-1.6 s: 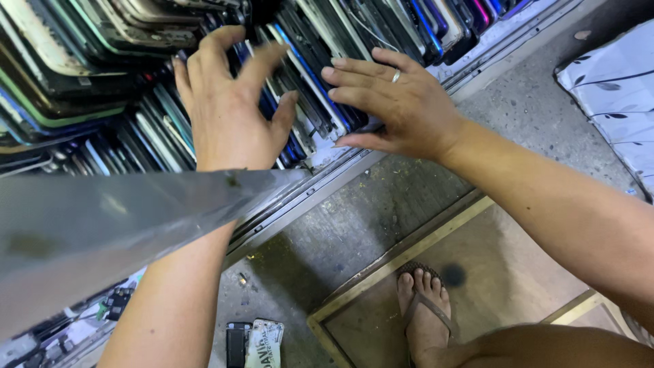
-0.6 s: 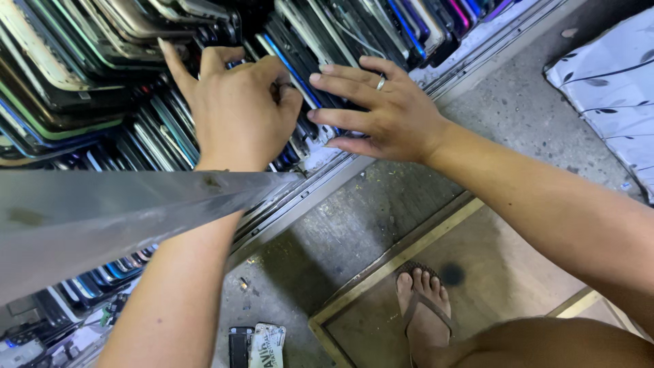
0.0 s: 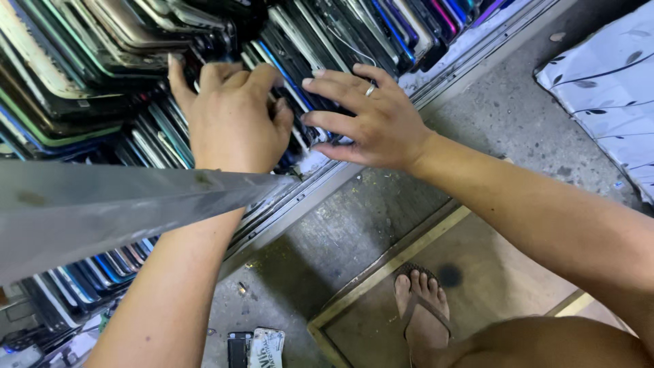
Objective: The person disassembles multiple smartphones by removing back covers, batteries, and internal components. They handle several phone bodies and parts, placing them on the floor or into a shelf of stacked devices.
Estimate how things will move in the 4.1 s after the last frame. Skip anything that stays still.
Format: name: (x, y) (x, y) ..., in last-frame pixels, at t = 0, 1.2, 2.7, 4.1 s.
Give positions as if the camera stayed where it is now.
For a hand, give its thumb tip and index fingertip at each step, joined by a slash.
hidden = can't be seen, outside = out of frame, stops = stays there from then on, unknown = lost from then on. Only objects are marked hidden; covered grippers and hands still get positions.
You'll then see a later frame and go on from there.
dark blue phone back cover with yellow lining: hidden (202, 95) outside outside
left hand: (285, 100)/(274, 82) (182, 116)/(174, 100) outside outside
right hand: (320, 147)/(310, 123) (319, 153)/(306, 128) outside outside

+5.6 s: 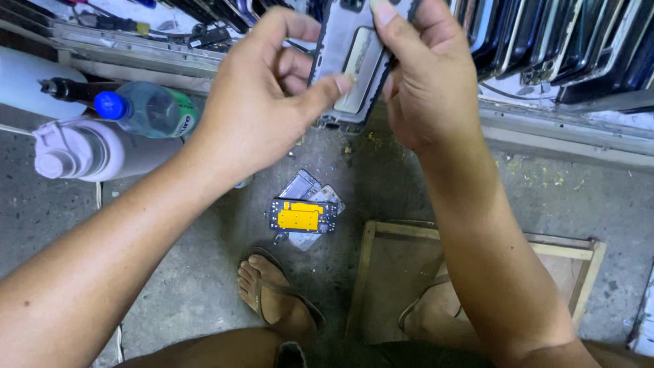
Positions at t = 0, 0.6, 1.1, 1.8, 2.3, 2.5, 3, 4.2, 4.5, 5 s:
dark blue phone back cover with yellow lining: (304, 216) (304, 216) (304, 216) (304, 216) (304, 216) (304, 216) (304, 216) (304, 216) (309, 200) (322, 177)
gray phone midframe: (355, 56) (335, 51) (341, 48) (350, 56) (318, 144) (330, 166) (340, 98) (315, 210) (313, 210) (325, 189)
Samsung phone battery: (357, 70) (329, 74) (330, 75) (372, 100) outside hidden hidden hidden hidden hidden
left hand: (348, 89)/(328, 53) (325, 75)/(305, 57) (323, 75)/(292, 65) (352, 59)/(348, 30) (317, 157)/(314, 143) (329, 190)/(323, 168) (331, 120)/(319, 91) (283, 217)/(304, 189) (278, 216)/(291, 190) (302, 215)/(302, 172)
right hand: (385, 8)/outside (352, 49)/(367, 46) (349, 53)/(363, 53) (395, 33)/(376, 6) (632, 35)/outside (596, 48)/(624, 7) (492, 80)/(518, 51) (338, 202)/(333, 227) (335, 210)/(338, 222) (355, 172)/(353, 185)

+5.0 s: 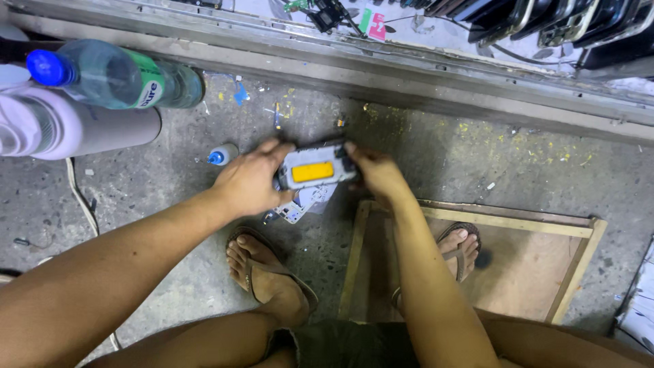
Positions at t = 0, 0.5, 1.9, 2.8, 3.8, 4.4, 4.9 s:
dark blue phone back cover with yellow lining: (314, 171) (325, 165) (395, 159) hidden hidden hidden hidden
gray phone midframe: (316, 167) (320, 161) (343, 153) (474, 147) hidden hidden hidden
left hand: (290, 199)/(289, 148) (288, 157)/(291, 155) (317, 176)/(314, 179) (442, 170)/(461, 88) outside outside outside
right hand: (349, 146)/(347, 160) (359, 130)/(347, 143) (373, 121)/(365, 117) outside outside outside outside

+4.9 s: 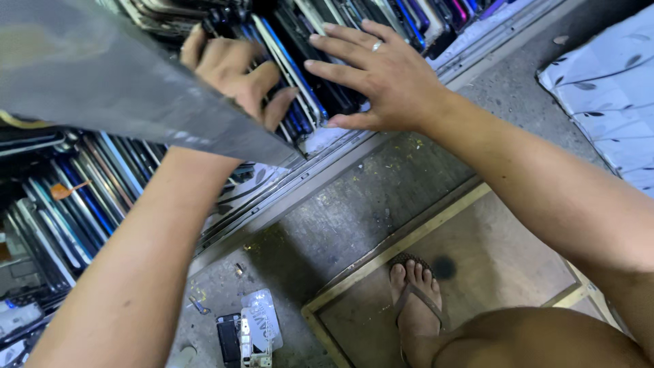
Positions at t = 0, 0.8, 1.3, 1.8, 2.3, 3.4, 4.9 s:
black Infinix phone with exposed white battery: (317, 66) (317, 66) (304, 71) (303, 56) (330, 11) (324, 309) outside
left hand: (286, 97)/(270, 74) (272, 105)/(279, 72) (283, 93)/(278, 63) (291, 91)/(276, 57) (301, 93)/(281, 61) outside outside
right hand: (335, 127)/(308, 65) (339, 122)/(306, 74) (348, 117)/(321, 84) (328, 90)/(350, 81) outside (359, 253)/(350, 238) outside

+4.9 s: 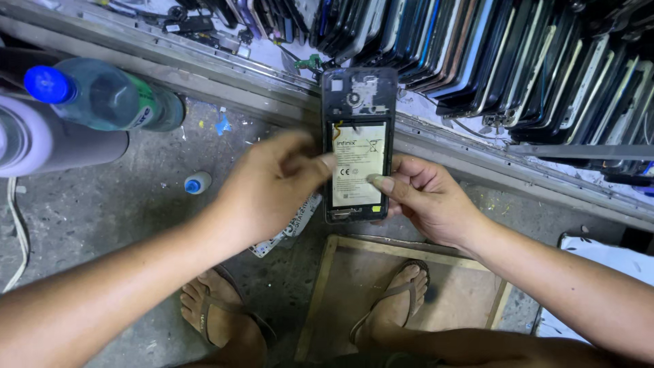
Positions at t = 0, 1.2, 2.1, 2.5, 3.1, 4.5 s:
black Infinix phone with exposed white battery: (359, 145) (382, 173) (425, 177) (471, 187) (483, 205) (487, 183)
left hand: (329, 165)/(321, 142) (350, 183)/(372, 187) (414, 150)/(417, 111) (454, 142)/(468, 106) (471, 148)/(494, 120) (451, 138)/(476, 121)
right hand: (385, 184)/(369, 175) (430, 208)/(387, 157) (401, 212)/(421, 115) (433, 211)/(485, 140) (455, 199)/(514, 143) (441, 204)/(517, 138)

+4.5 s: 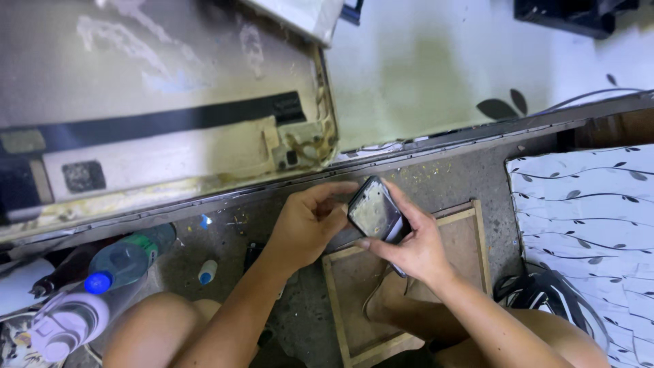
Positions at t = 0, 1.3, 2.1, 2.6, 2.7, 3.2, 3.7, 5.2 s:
black Infinix phone with exposed white battery: (380, 220) (409, 209) (386, 241) (388, 265) (388, 264) (382, 233) (381, 243) (402, 205)
left hand: (346, 210)/(355, 188) (380, 262)/(390, 227) (379, 241)/(379, 203) (369, 225)/(379, 205) (368, 223)/(378, 209) (360, 218)/(368, 203) (361, 235)/(372, 207) (377, 264)/(390, 225)
right hand: (365, 244)/(383, 182) (406, 182)/(418, 157) (393, 195)/(384, 183) (379, 242)/(374, 203) (375, 246)/(375, 203) (367, 244)/(390, 185) (378, 276)/(377, 211) (406, 196)/(420, 165)

